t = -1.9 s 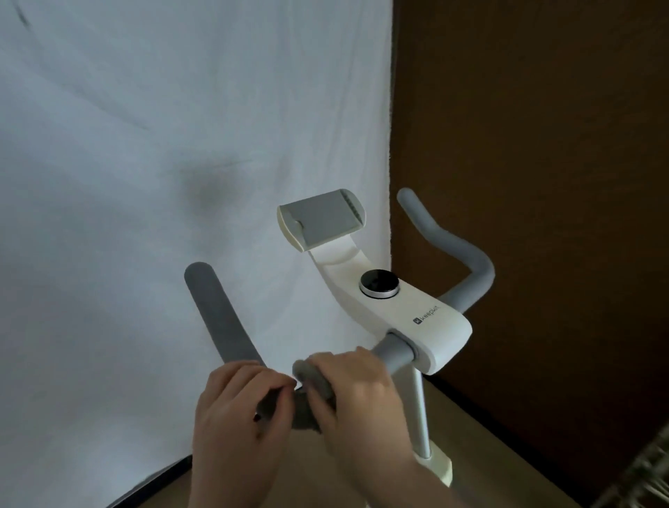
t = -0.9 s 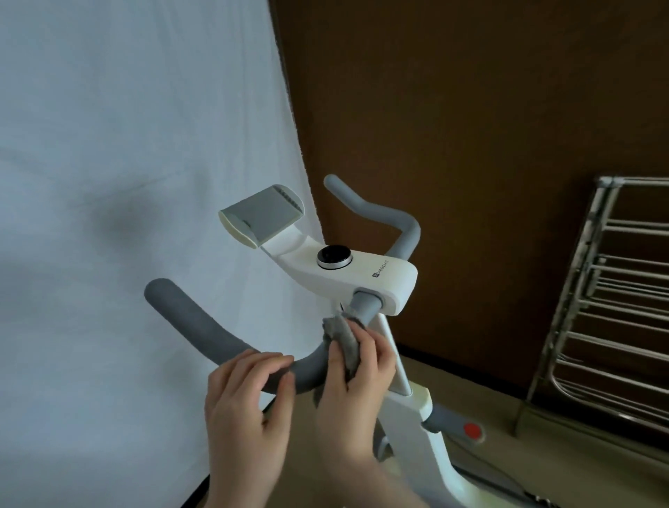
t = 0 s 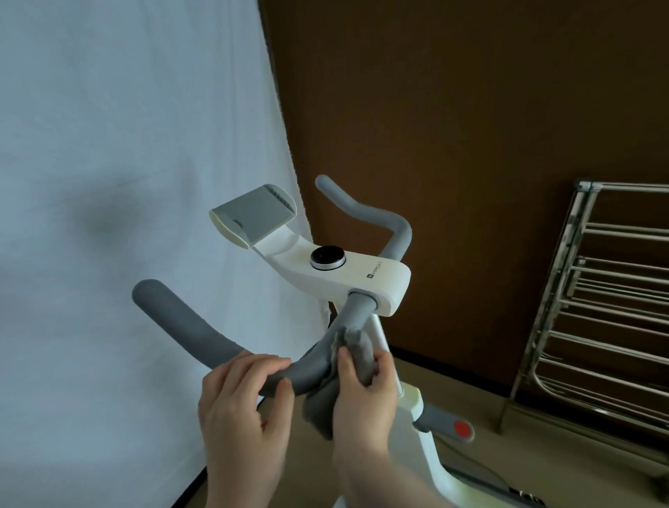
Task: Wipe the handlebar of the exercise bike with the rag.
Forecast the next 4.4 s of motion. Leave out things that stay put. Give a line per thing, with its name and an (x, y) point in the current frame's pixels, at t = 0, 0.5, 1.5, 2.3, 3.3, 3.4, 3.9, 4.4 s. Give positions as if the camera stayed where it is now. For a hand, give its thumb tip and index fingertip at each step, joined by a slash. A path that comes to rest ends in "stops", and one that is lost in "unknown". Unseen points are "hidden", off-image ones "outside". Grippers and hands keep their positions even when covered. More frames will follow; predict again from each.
gray rag: (345, 375) (357, 305) (334, 345) (335, 356) (299, 365) (275, 369) (273, 363) (225, 346)
left hand: (284, 379)/(292, 362) (283, 378)/(293, 363) (284, 367)/(294, 360) (287, 368)/(291, 361) (256, 372)/(242, 357) (246, 376)/(241, 359) (238, 375)/(224, 351) (212, 362)/(201, 345)
right hand: (347, 344)/(351, 357) (349, 301)/(354, 284) (305, 341)/(317, 304) (333, 359)/(306, 334) (267, 359)/(263, 350) (247, 353)/(244, 341) (237, 347)/(229, 335) (200, 329)/(214, 325)

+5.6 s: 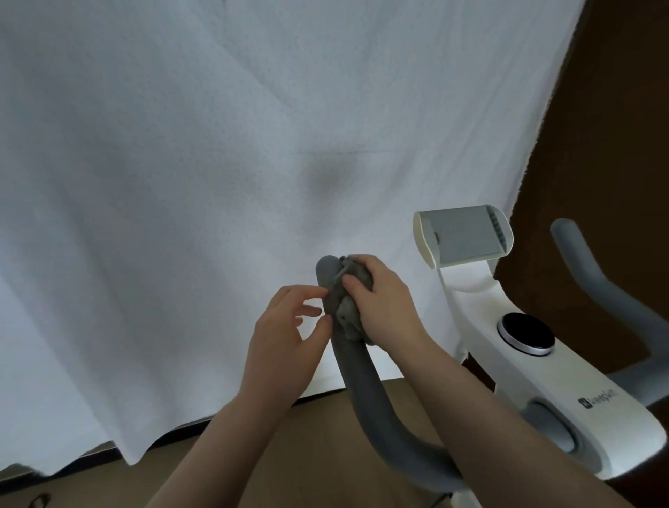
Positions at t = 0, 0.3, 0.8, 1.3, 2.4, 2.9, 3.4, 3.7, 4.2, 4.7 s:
gray rag: (350, 296) (345, 283) (350, 289) (370, 343) (440, 450) (454, 451) (443, 453) (451, 460) (522, 434) (545, 444)
left hand: (330, 317)/(333, 297) (332, 307)/(326, 281) (331, 309)/(331, 276) (347, 348)/(351, 307) (384, 438)/(399, 397) (373, 434)/(396, 406) (397, 432)/(409, 424) (413, 431)/(423, 431) (454, 438)/(464, 450) (497, 450)/(500, 452)
right hand: (347, 272)/(345, 258) (340, 267)/(341, 248) (339, 269)/(338, 248) (352, 317)/(350, 325) (412, 490)/(408, 425) (441, 451)/(436, 436) (439, 455)/(438, 443) (427, 441)/(439, 439) (513, 427)/(507, 407) (532, 440)/(542, 405)

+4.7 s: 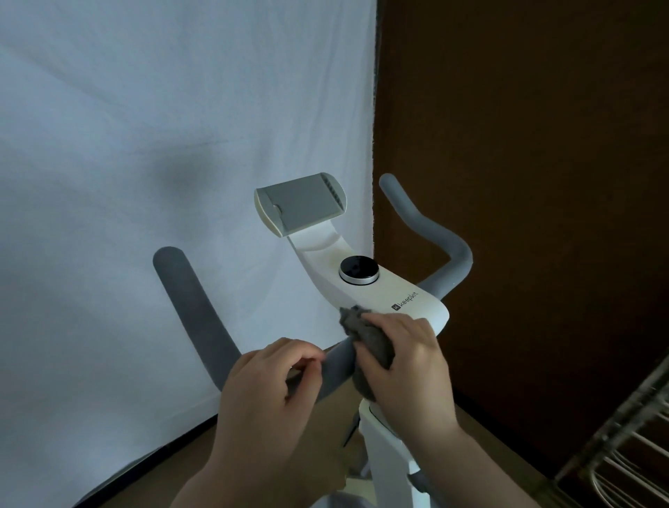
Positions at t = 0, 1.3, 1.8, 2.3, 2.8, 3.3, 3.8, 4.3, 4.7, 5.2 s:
gray rag: (368, 346) (268, 371) (271, 378) (241, 365) (239, 364) (227, 324) (197, 277) (172, 262) (162, 259) (147, 259)
left hand: (318, 360)/(328, 363) (234, 398)/(222, 358) (230, 394)/(222, 357) (215, 376)/(210, 340) (199, 351)/(194, 329) (198, 320)/(185, 292) (192, 309)/(167, 265) (197, 324)/(171, 282) (199, 323)/(175, 284) (202, 323)/(175, 286)
right hand: (360, 347)/(362, 319) (246, 359)/(245, 361) (246, 360)/(248, 358) (228, 341)/(231, 337) (215, 331)/(209, 334) (199, 303)/(208, 287) (174, 261)/(190, 232) (159, 255)/(145, 243) (144, 252)/(132, 249) (128, 262)/(126, 262)

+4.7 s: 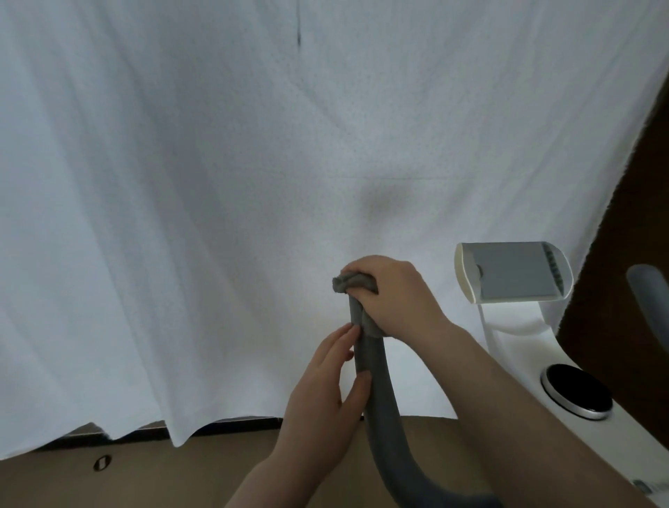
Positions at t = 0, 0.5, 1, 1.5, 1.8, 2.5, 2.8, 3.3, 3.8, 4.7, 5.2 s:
gray rag: (360, 290) (347, 284) (351, 321) (361, 299) (375, 283) (377, 315) (375, 317) (397, 400) (434, 475) outside outside
left hand: (373, 368)/(367, 323) (376, 370)/(364, 322) (372, 394)/(369, 348) (371, 395)/(367, 348) (372, 391)/(367, 346) (376, 393)/(370, 348) (373, 395)/(371, 353) (369, 414)/(382, 385) (392, 447)/(404, 419) outside outside
right hand: (349, 279)/(340, 272) (333, 282)/(331, 281) (348, 325)/(331, 314) (359, 303)/(350, 280) (374, 266)/(375, 246) (372, 299)/(374, 279) (359, 312)/(376, 289) (371, 395)/(381, 374) (397, 465)/(437, 427) outside/(513, 483) outside/(526, 481)

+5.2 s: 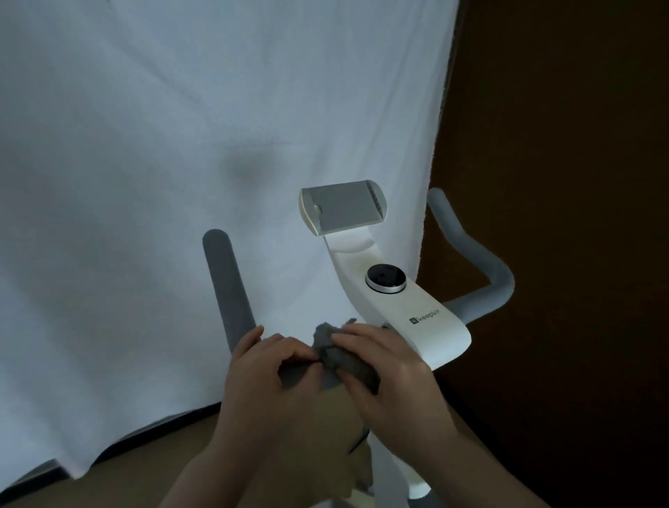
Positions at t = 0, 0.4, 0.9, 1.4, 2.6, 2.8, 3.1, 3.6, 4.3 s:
gray rag: (343, 356) (354, 351) (360, 342) (338, 351) (287, 355) (270, 354) (328, 353) (379, 348) (319, 352)
left hand: (319, 367)/(322, 368) (320, 364)/(321, 368) (315, 362)/(320, 368) (315, 378)/(325, 365) (243, 338)/(262, 338) (238, 339)/(261, 339) (254, 341)/(264, 351) (279, 354)/(298, 366) (278, 358)/(290, 376)
right hand: (344, 367)/(336, 336) (345, 360)/(345, 334) (358, 350)/(351, 332) (339, 361)/(334, 340) (283, 337)/(291, 331) (264, 341)/(272, 331) (323, 367)/(333, 340) (376, 359)/(390, 334) (318, 361)/(320, 339)

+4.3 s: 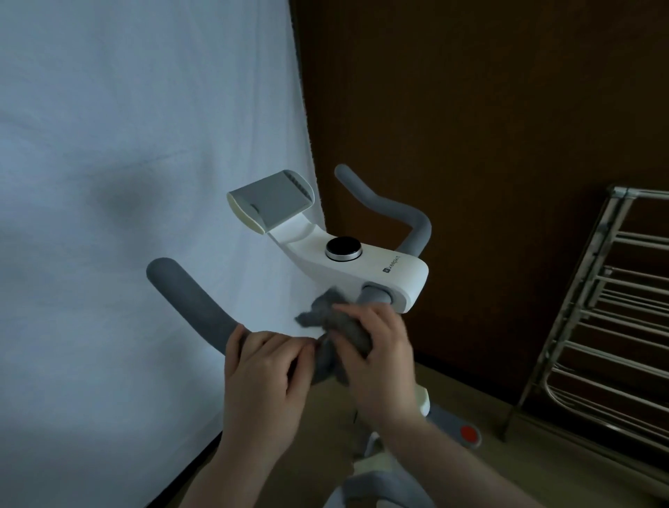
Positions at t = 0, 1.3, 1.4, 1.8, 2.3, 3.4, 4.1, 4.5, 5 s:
gray rag: (337, 323) (355, 306) (330, 333) (370, 299) (325, 333) (279, 359) (247, 323) (241, 315) (271, 340)
left hand: (305, 345)/(317, 359) (306, 343)/(317, 350) (306, 345)/(315, 354) (305, 340)/(317, 350) (298, 345)/(308, 345) (290, 387)/(270, 337) (238, 330)/(226, 311) (209, 328)/(203, 307) (207, 332)/(210, 310)
right hand: (337, 332)/(334, 311) (350, 312)/(350, 294) (330, 343)/(324, 321) (366, 305)/(369, 285) (326, 339)/(322, 327) (263, 348)/(245, 333) (232, 320)/(237, 323) (227, 308)/(231, 312) (256, 338)/(258, 339)

